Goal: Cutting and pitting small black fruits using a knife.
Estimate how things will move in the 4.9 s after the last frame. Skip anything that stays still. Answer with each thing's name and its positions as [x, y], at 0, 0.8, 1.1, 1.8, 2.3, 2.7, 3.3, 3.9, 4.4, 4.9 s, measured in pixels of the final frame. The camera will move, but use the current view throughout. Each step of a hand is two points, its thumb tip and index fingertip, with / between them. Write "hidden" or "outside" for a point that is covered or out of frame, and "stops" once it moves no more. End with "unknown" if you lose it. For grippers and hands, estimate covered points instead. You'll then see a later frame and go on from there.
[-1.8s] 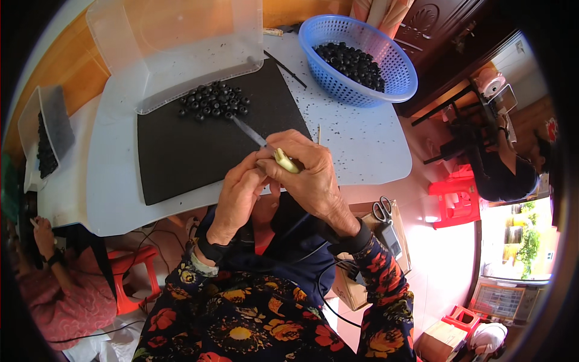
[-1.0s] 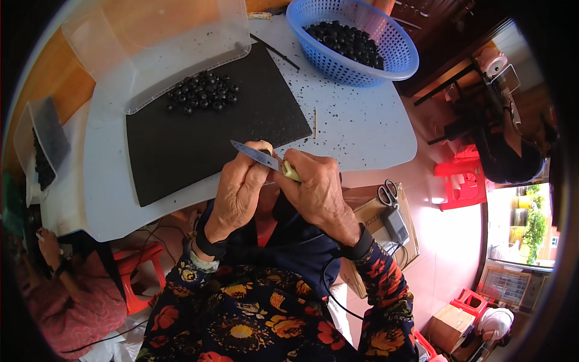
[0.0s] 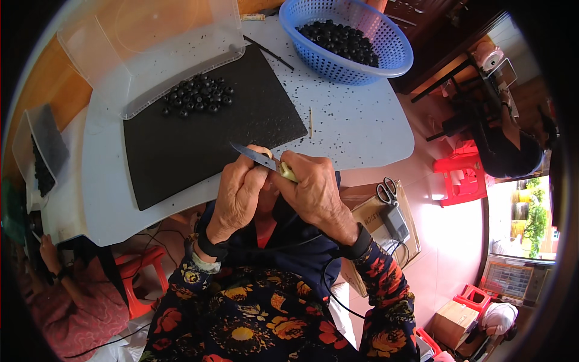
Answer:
small knife with pale green handle: [267, 162] [269, 164] [268, 164] [272, 163] [302, 134] [314, 126] [294, 139] [297, 135] [273, 121] [219, 100]
small black fruit: [263, 157] [266, 158] [266, 159] [271, 157] [271, 188] [266, 176] [275, 169] [264, 157] [265, 148] hidden
left hand: [263, 162]/[271, 161] [267, 163]/[273, 163] [267, 163]/[274, 161] [271, 162]/[277, 160] [277, 195]/[285, 190] [268, 181]/[279, 175] [279, 171]/[282, 163] [263, 159]/[277, 159] [268, 161]/[270, 142] [229, 153]/[232, 140]
right hand: [270, 176]/[283, 173] [275, 179]/[287, 175] [275, 180]/[284, 173] [282, 177]/[295, 174] [304, 145]/[311, 154] [309, 140]/[315, 155] [281, 162]/[284, 178] [281, 150]/[285, 155] [273, 142]/[281, 134] [232, 112]/[228, 101]

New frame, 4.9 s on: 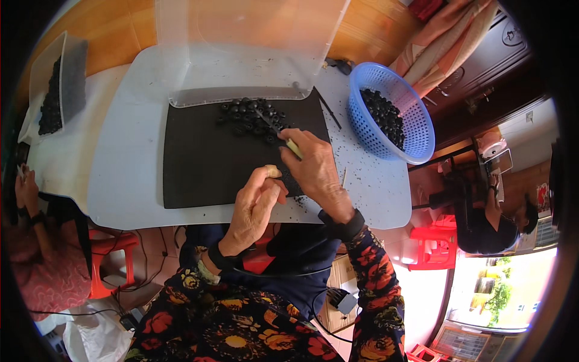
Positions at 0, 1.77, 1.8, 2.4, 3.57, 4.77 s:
small knife with pale green handle: [279, 133] [323, 170] [319, 173] [285, 189] [282, 186] [310, 165]
small black fruit: hidden [282, 174] [282, 174] [283, 180] [283, 180] [291, 205]
left hand: [277, 186]/[279, 174] [285, 179]/[291, 177] [284, 180]/[292, 177] [281, 183]/[288, 182] [281, 183]/[290, 183] [287, 212]/[301, 207]
right hand: [286, 148]/[286, 137] [305, 183]/[301, 181] [307, 185]/[303, 184] [286, 203]/[302, 202] [289, 200]/[300, 200] [309, 180]/[316, 186]

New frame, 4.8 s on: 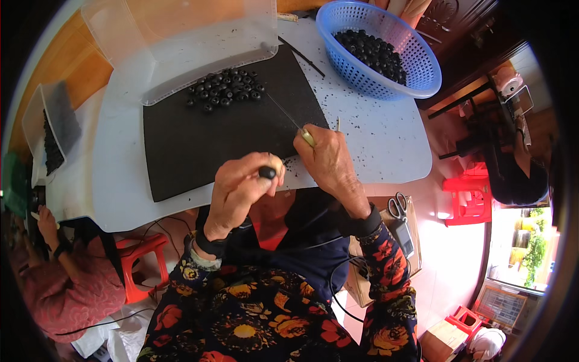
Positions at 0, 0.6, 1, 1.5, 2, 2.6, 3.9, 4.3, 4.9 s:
small knife with pale green handle: [294, 123] [285, 151] [276, 157] [284, 135] [311, 124] [341, 106] [246, 132] [315, 120] [271, 164]
small black fruit: [267, 172] [270, 152] [271, 150] [281, 174] [284, 160] hidden hidden hidden hidden
small black fruit: hidden hidden hidden hidden hidden hidden hidden [259, 144] [263, 156]
left hand: [263, 180]/[281, 172] [267, 159]/[283, 154] [270, 154]/[283, 151] [276, 177]/[288, 175] [284, 166]/[292, 162] [286, 161]/[287, 145] [253, 134]/[269, 143] [255, 149]/[272, 156] [263, 157]/[277, 162]
right hand: [296, 140]/[307, 146] [294, 160]/[304, 162] [286, 166]/[296, 163] [288, 153]/[299, 154] [296, 146]/[301, 144] [311, 126]/[321, 129] [266, 148]/[255, 126] [292, 143]/[290, 140] [281, 177]/[293, 170]

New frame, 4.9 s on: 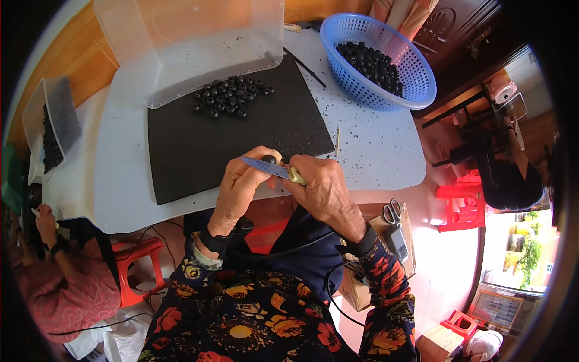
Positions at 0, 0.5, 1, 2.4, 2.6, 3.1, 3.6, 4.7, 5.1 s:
small knife with pale green handle: [274, 169] [281, 164] [284, 164] [289, 148] [324, 128] [324, 139] [322, 143] [237, 111] [268, 102]
small black fruit: [268, 161] [273, 156] [272, 158] [278, 174] [277, 175] [280, 169] [280, 164] hidden hidden
left hand: [268, 163]/[281, 168] [275, 164]/[286, 163] [272, 163]/[282, 167] [280, 181]/[287, 183] [279, 185]/[287, 181] [279, 175]/[287, 166] [283, 169]/[287, 160] [262, 162]/[263, 147] [259, 157]/[266, 155]
right hand: [284, 182]/[295, 175] [291, 176]/[303, 174] [291, 176]/[304, 173] [299, 162]/[310, 163] [321, 141]/[326, 151] [310, 149]/[316, 163] [295, 156]/[301, 160] [250, 123]/[249, 109] [271, 130]/[269, 123]

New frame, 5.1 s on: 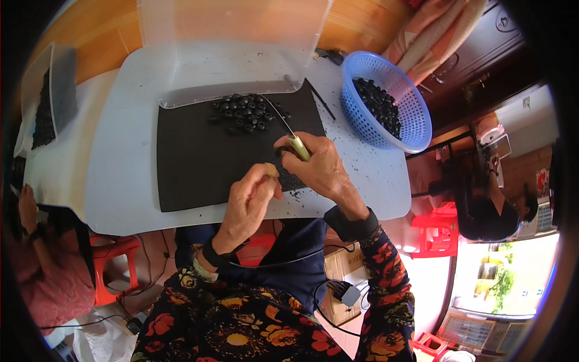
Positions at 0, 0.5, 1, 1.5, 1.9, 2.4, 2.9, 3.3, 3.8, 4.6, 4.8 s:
small knife with pale green handle: [288, 129] [276, 156] [295, 183] [278, 187] [278, 186] [278, 186] [278, 185] [312, 160] [312, 178] [299, 183] [300, 174]
small black fruit: [281, 151] [277, 170] [275, 179] [280, 181] [279, 180] [280, 180] [279, 179] [285, 199] [285, 190] [285, 203] [286, 202]
left hand: [273, 180]/[278, 179] [279, 173]/[288, 174] [274, 183]/[285, 188] [280, 188]/[286, 187] [279, 185]/[284, 185] [279, 186]/[284, 188] [279, 186]/[284, 186] [284, 208]/[291, 205] [284, 198]/[293, 192] [285, 207]/[292, 199] [290, 208]/[297, 199]
right hand: [287, 155]/[284, 148] [283, 173]/[276, 161] [296, 194]/[306, 198] [281, 201]/[296, 194] [281, 201]/[297, 194] [281, 201]/[296, 193] [282, 201]/[297, 195] [309, 175]/[316, 181] [306, 189]/[314, 193] [291, 196]/[304, 198] [301, 186]/[308, 194]

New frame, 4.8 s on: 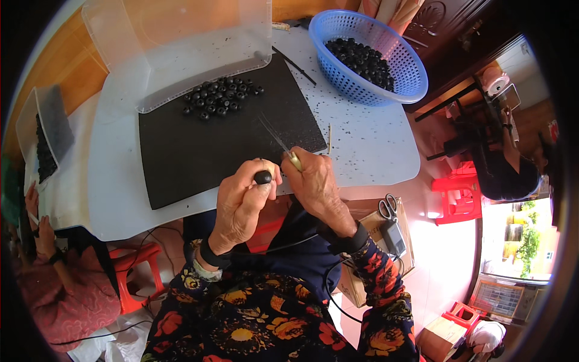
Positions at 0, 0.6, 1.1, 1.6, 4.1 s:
small knife with pale green handle: [284, 148] [273, 146] [276, 83] [262, 98] [315, 125]
small black fruit: hidden hidden hidden [265, 112] [281, 191]
left hand: [267, 184]/[275, 172] [276, 176]/[278, 159] [255, 160]/[256, 147] [252, 151]/[258, 147] [277, 200]/[288, 192]
right hand: [288, 160]/[297, 167] [277, 161]/[287, 150] [280, 92]/[284, 76] [268, 121]/[267, 105] [308, 144]/[315, 154]

